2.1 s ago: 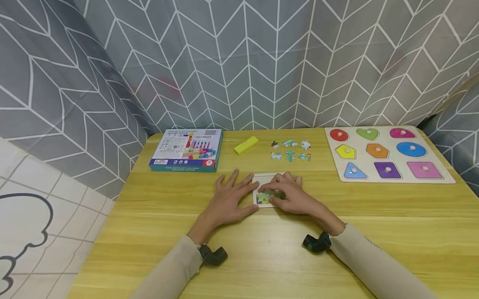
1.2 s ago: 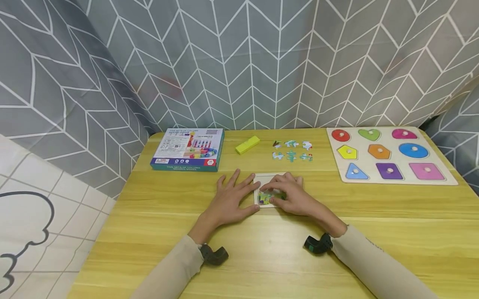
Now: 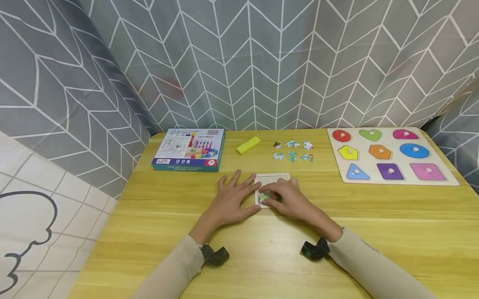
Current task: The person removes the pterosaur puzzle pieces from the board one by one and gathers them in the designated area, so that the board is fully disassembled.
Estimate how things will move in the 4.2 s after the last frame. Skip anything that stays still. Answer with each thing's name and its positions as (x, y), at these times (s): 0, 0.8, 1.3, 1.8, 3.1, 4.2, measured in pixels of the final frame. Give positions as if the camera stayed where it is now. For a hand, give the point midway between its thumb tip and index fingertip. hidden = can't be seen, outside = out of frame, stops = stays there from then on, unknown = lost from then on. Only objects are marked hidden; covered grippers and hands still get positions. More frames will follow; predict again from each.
green corner jigsaw piece with dark patch: (263, 198) (262, 197) (261, 201) (263, 199) (280, 171) (280, 170)
right hand: (259, 198) (259, 198) (259, 202) (259, 203) (278, 169) (279, 169)

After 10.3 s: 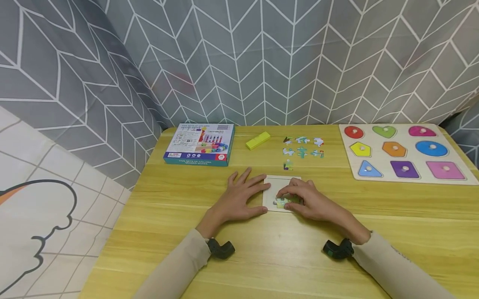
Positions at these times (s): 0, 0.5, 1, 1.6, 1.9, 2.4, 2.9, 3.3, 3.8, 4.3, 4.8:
green and blue edge jigsaw piece: (281, 203) (281, 203) (281, 203) (281, 203) (282, 203) (283, 196) (302, 173) (306, 170) (304, 166) stops
right hand: (279, 204) (279, 204) (280, 204) (279, 204) (278, 207) (280, 198) (300, 174) (305, 170) (302, 167) stops

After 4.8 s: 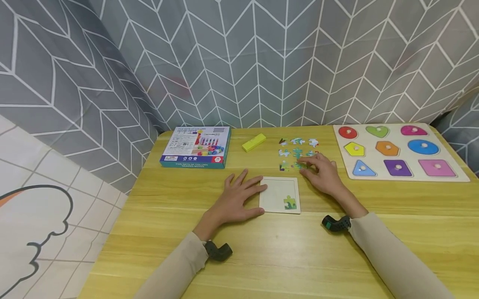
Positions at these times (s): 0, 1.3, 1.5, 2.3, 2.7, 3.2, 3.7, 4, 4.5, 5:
green corner jigsaw piece with teal leaves: (290, 203) (290, 203) (290, 203) (290, 203) (291, 201) (310, 178) (317, 173) (317, 169) stops
right hand: (298, 165) (286, 205) (286, 207) (285, 208) (286, 205) (306, 179) (313, 172) (313, 168) (313, 167) (315, 164)

